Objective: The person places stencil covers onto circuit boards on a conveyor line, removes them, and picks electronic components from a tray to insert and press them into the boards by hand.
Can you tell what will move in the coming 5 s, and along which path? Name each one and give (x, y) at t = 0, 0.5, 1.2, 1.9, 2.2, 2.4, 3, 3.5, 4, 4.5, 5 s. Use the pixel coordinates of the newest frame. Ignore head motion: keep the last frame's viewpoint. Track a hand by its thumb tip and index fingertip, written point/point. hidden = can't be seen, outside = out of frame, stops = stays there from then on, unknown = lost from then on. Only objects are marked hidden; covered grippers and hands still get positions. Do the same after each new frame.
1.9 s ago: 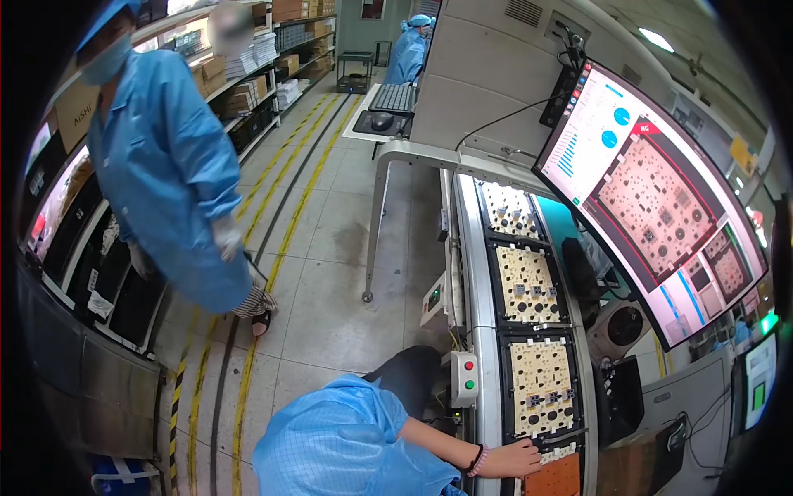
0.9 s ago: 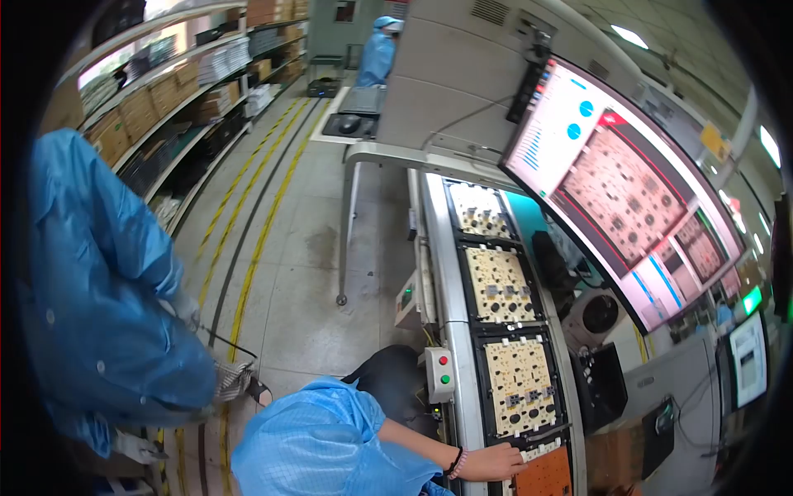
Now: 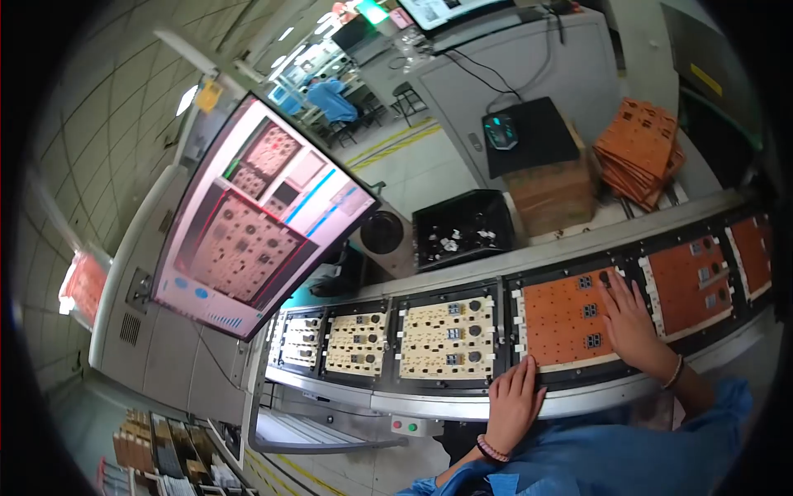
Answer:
orange perforated stencil cover: (567, 320) (567, 320) (567, 320) (567, 320) (567, 320) (567, 320) (567, 320) (571, 319) (578, 307) (344, 320) (328, 383)
left hand: (543, 389)/(532, 357) (539, 389)/(531, 356) (549, 327)/(542, 277) (529, 373)/(540, 290) (541, 355)/(538, 281) (549, 334)/(541, 274) (528, 372)/(542, 291) (556, 315)/(549, 278) (561, 256)/(550, 270) (379, 299)/(392, 310) (355, 348)/(365, 365)

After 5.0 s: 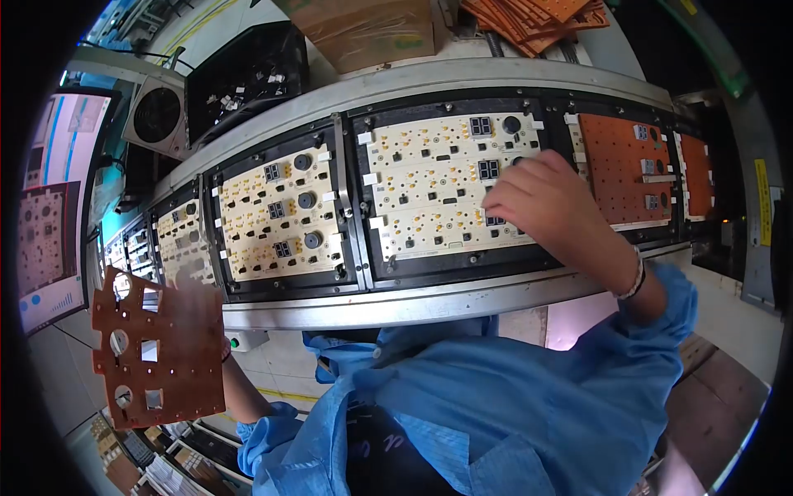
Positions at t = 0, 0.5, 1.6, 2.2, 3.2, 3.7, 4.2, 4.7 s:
orange perforated stencil cover: (159, 347) (171, 365) (423, 184) (469, 178) stops
left hand: (162, 284)/(181, 303) (171, 294)/(192, 311) (387, 99)/(364, 120) (446, 153)/(441, 118) unknown
right hand: (503, 212)/(502, 208) (478, 210)/(479, 218) (522, 165)/(502, 104) (526, 197)/(534, 135) (458, 155)/(435, 119) (345, 162)/(333, 148) (356, 179)/(326, 148) (358, 213)/(334, 187)

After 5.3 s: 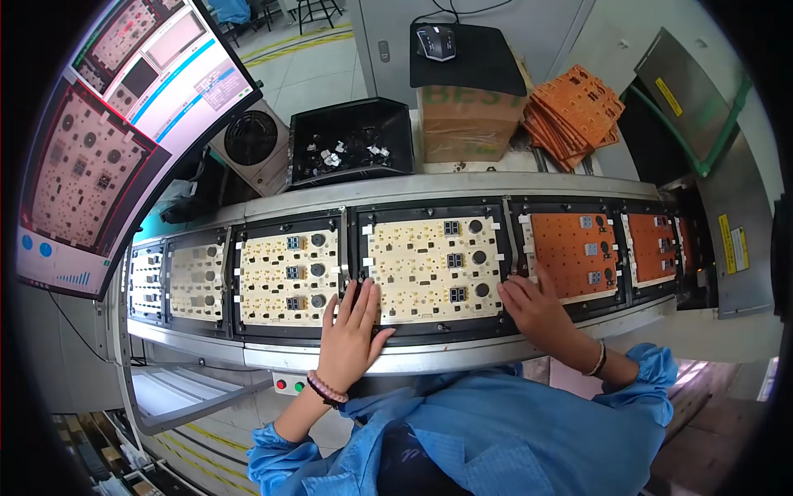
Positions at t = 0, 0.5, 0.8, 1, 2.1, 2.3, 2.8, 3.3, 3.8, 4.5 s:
left hand: (392, 333)/(374, 286) (472, 322)/(464, 288) (469, 318)/(469, 289) (423, 449)/(446, 413) (346, 160)/(341, 156) (345, 166)/(344, 159) (328, 163)/(331, 158) (326, 166)/(328, 162) (317, 165)/(317, 158) (314, 156)/(311, 153)
right hand: (515, 308)/(505, 289) (477, 276)/(455, 251) (472, 233)/(457, 224) (429, 180)/(417, 181) (357, 156)/(342, 144) (355, 155)/(349, 145) (352, 146)/(352, 142) (369, 141)/(362, 143) (523, 226)/(514, 224) (516, 303)/(508, 274)

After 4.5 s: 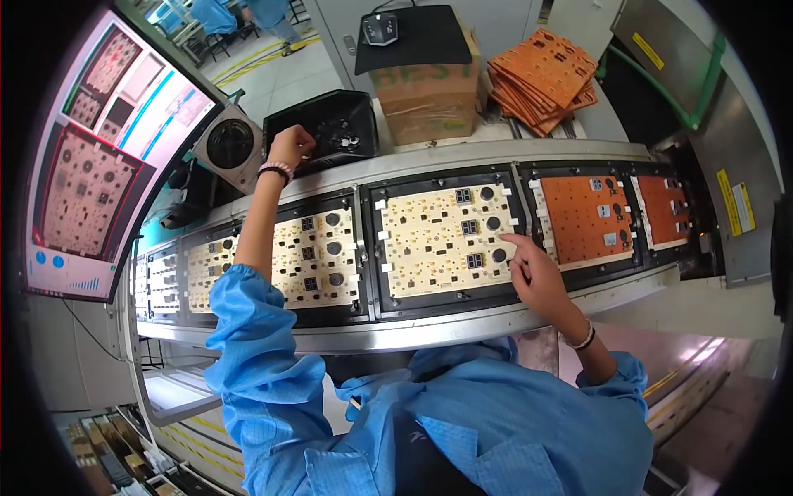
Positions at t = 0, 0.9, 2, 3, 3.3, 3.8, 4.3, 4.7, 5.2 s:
left hand: (311, 146)/(309, 143) (496, 230)/(499, 220) (484, 224)/(506, 218) (394, 226)/(388, 199) (394, 227)/(386, 202) (410, 269)/(391, 227) (409, 300)/(390, 258) (451, 303)/(450, 258) (485, 293)/(480, 257)
right hand: (515, 266)/(504, 238) (547, 242)/(535, 233) (515, 201)/(506, 186) (504, 199)/(497, 179) (533, 203)/(510, 185) (547, 236)/(520, 213) (545, 270)/(524, 251) (503, 247)/(485, 222) (495, 184)/(476, 167)

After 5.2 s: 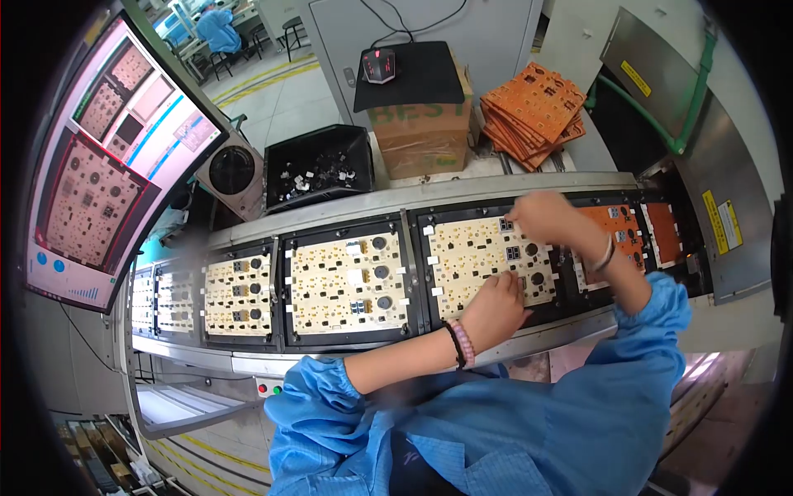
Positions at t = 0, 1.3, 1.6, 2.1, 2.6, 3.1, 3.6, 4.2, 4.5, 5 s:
orange perforated stencil cover: (535, 100) (493, 255) (494, 256) (495, 262) stops
left hand: (521, 316)/(515, 283) (482, 306)/(501, 279) (484, 315)/(505, 290) (495, 351)/(501, 298) (495, 347)/(500, 297) (355, 255)/(357, 233) (350, 260)/(353, 246) (352, 306)/(351, 293) (351, 313)/(352, 307) (299, 274)/(285, 253)
right hand: (526, 215)/(508, 200) (495, 218)/(487, 211) (522, 228)/(492, 209) (525, 232)/(501, 209) (533, 197)/(539, 196) (457, 255)/(444, 250) (422, 280)/(395, 270) (416, 283)/(393, 288) (359, 215)/(337, 224) (307, 183)/(300, 179)

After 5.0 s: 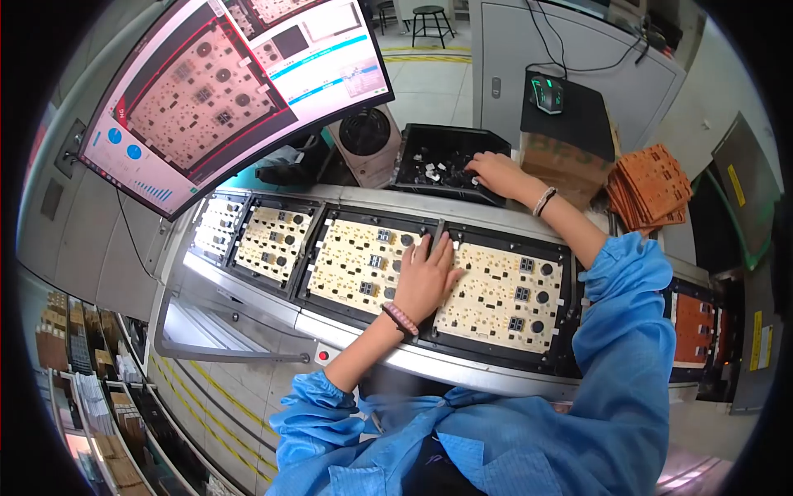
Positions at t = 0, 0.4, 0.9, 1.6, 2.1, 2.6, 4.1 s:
small white component: hidden hidden (472, 166) hidden hidden (622, 326) (497, 193)
left hand: (460, 271)/(449, 243) (469, 277)/(456, 242) (463, 314)/(452, 271) (446, 262)/(457, 240) (435, 184)/(438, 178) (436, 166)/(437, 159) (414, 247)/(419, 237)
right hand: (477, 180)/(470, 172) (474, 188)/(470, 178) (469, 171)/(475, 168) (557, 249)/(561, 261) (632, 326)/(639, 319) (623, 333)/(622, 323) (502, 188)/(486, 186)

